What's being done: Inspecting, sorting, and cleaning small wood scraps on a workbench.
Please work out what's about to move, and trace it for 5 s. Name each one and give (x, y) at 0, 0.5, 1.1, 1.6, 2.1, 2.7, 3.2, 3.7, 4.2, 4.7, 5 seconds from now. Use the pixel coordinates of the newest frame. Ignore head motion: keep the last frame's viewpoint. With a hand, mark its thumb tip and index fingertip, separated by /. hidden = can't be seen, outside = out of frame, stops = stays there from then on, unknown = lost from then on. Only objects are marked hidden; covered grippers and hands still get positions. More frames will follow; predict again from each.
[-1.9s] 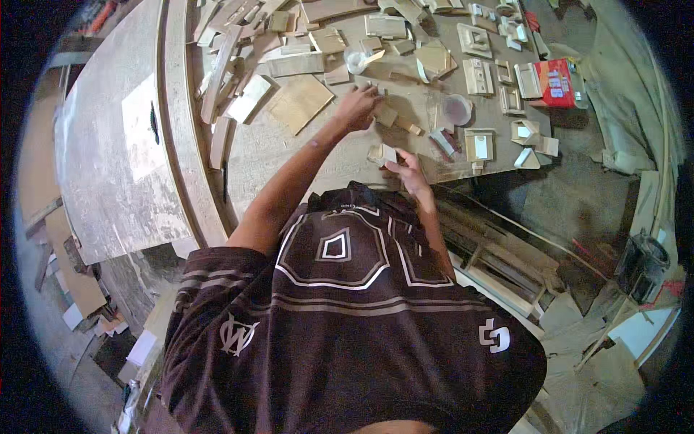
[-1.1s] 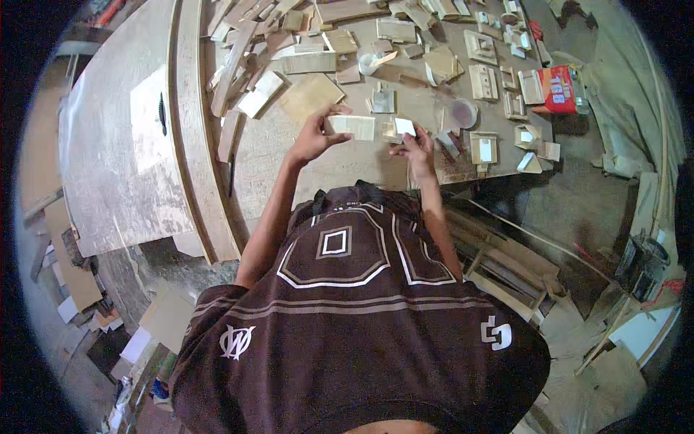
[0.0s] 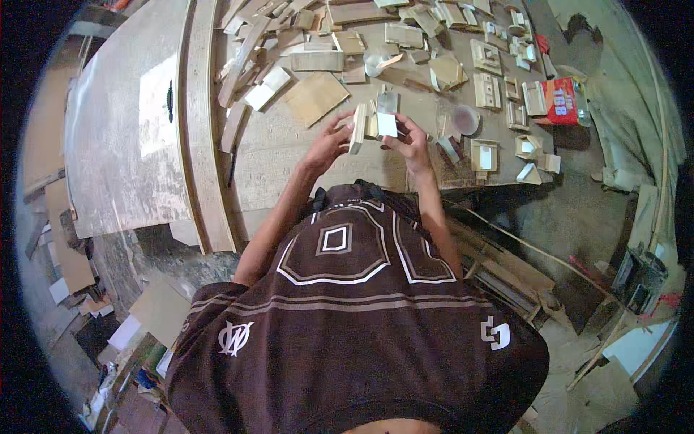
flat rectangular wood block: (357, 129) (337, 118) (336, 126) (337, 119) (340, 120) (334, 119) (336, 126) (332, 132) (330, 126) (333, 131) (330, 138)
small glued wood assembly with white square face: (382, 126) (365, 130) (356, 137) (354, 134) (356, 133) (352, 135) (352, 141) (356, 137) (352, 128) (355, 132) (352, 137)
left hand: (352, 126)/(357, 116) (339, 123)/(345, 128) (332, 137)/(327, 127) (330, 131)/(333, 121) (333, 132)/(334, 119) (328, 131)/(331, 124) (331, 136)/(335, 131) (332, 148)/(333, 147) (333, 142)/(334, 142) (331, 140)/(332, 134) (322, 138)/(325, 124)
right hand: (385, 137)/(388, 115) (364, 142)/(372, 120) (353, 150)/(360, 126) (361, 137)/(360, 130) (368, 131)/(363, 130) (359, 137)/(358, 141) (363, 138)/(357, 140) (357, 143)/(355, 130) (352, 133)/(351, 126) (350, 143)/(353, 125) (352, 146)/(356, 125)

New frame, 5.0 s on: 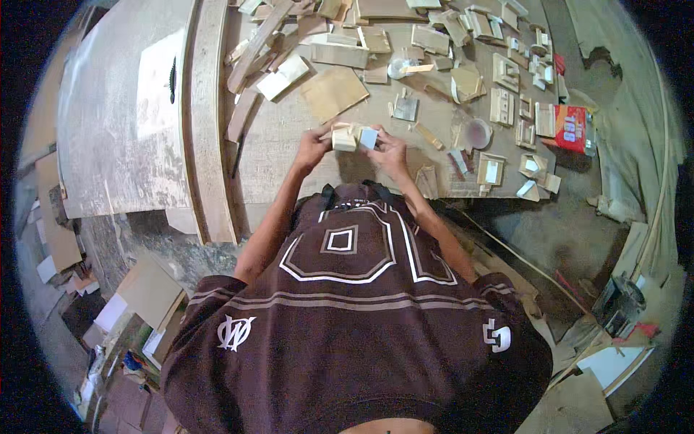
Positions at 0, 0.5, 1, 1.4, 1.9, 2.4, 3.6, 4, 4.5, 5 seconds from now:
flat rectangular wood block: (344, 137) (336, 119) (341, 130) (333, 131) (322, 142) (329, 145) (376, 147) (376, 149) (380, 143) (361, 120)
small glued wood assembly with white square face: (365, 138) (352, 138) (353, 142) (350, 144) (341, 153) (343, 156) (362, 147) (363, 146) (362, 147) (343, 133)
left hand: (336, 136)/(339, 121) (329, 124)/(331, 116) (335, 129)/(337, 126) (324, 123)/(340, 126) (313, 138)/(340, 142) (321, 138)/(343, 140) (351, 155)/(351, 147) (351, 154)/(350, 146) (345, 137)/(358, 143) (345, 146)/(339, 125)
right hand: (365, 147)/(371, 126) (355, 151)/(359, 130) (356, 154)/(359, 136) (352, 156)/(356, 137) (350, 166)/(348, 147) (353, 156)/(352, 142) (394, 122)/(367, 120) (380, 124)/(369, 129) (386, 119)/(367, 129) (381, 125)/(368, 111)

